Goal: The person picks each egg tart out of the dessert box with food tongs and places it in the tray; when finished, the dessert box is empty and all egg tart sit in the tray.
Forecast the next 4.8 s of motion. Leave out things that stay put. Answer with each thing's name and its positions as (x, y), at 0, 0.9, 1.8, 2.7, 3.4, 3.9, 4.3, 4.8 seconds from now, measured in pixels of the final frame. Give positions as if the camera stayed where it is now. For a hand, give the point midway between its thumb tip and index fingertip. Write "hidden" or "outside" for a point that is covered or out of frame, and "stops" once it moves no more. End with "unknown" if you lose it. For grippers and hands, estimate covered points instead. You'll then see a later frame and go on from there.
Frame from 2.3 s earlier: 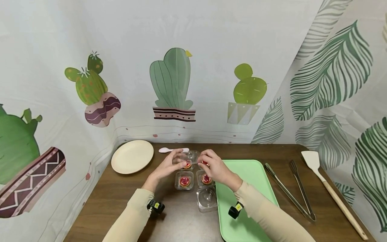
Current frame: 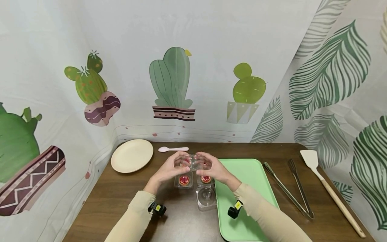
clear plastic dome lid: (192, 162) (188, 177) (184, 196) stops
left hand: (190, 163) (186, 180) (181, 195) (180, 198) (180, 198) (180, 199) (179, 198) (182, 188)
right hand: (197, 162) (193, 179) (190, 196) (190, 198) (190, 199) (191, 199) (192, 195) (193, 180)

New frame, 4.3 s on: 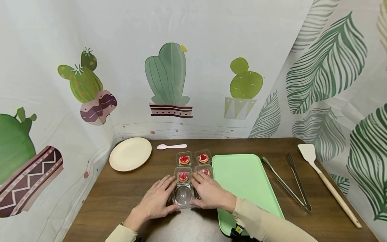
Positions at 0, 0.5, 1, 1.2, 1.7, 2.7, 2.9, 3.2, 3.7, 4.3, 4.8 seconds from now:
left hand: (179, 194) (181, 185) (187, 177) (189, 174) (194, 171) (199, 172) stops
right hand: (191, 191) (192, 177) (198, 167) (200, 165) (205, 163) (209, 166) (209, 166) stops

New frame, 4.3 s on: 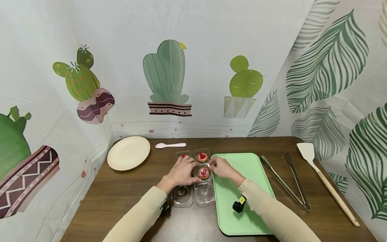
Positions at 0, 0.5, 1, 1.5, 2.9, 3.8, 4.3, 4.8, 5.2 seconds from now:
clear plastic dome lid: (204, 172) (204, 172) (203, 172) (203, 172) (204, 171) (204, 169) (204, 164) stops
right hand: (210, 167) (211, 167) (210, 166) (210, 167) (209, 166) (212, 162) (214, 159) stops

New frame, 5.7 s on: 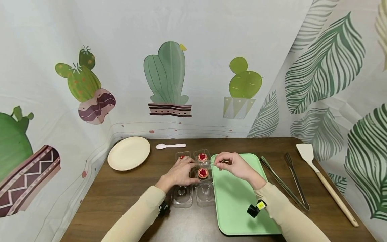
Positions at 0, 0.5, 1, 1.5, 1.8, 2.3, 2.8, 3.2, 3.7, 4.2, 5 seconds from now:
clear plastic dome lid: (205, 164) (204, 168) (204, 168) (202, 167) (200, 167) (200, 167) (200, 167) (203, 171) (204, 186) (206, 199) (206, 213)
left hand: (199, 173) (199, 174) (200, 166) (204, 167) (204, 168) (204, 167) (204, 167) (203, 171) (202, 185) (202, 199) (203, 213)
right hand: (216, 166) (218, 173) (218, 172) (218, 174) (217, 172) (215, 163) (211, 165) (210, 170) (210, 185) (212, 200) (212, 213)

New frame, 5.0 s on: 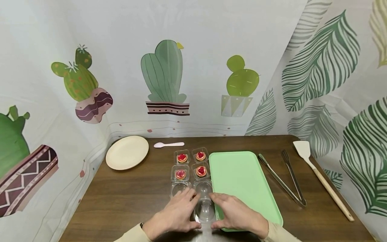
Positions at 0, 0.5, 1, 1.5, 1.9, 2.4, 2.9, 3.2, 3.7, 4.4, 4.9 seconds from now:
left hand: (202, 211) (201, 213) (201, 215) (202, 216) (202, 215) (200, 201) (195, 184) (191, 179) (184, 172) (180, 171) (179, 173)
right hand: (210, 211) (210, 214) (210, 215) (210, 216) (210, 216) (206, 195) (200, 176) (196, 171) (191, 168) (189, 169) (188, 169)

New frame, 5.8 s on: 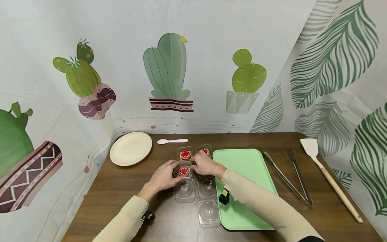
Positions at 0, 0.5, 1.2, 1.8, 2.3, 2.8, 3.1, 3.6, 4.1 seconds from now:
clear plastic dome lid: (184, 171) (184, 171) (184, 171) (184, 170) (184, 170) (184, 169) (184, 168) (184, 165) (185, 161)
right hand: (191, 166) (191, 166) (191, 165) (191, 164) (192, 164) (190, 161) (189, 161) (190, 158) (193, 155)

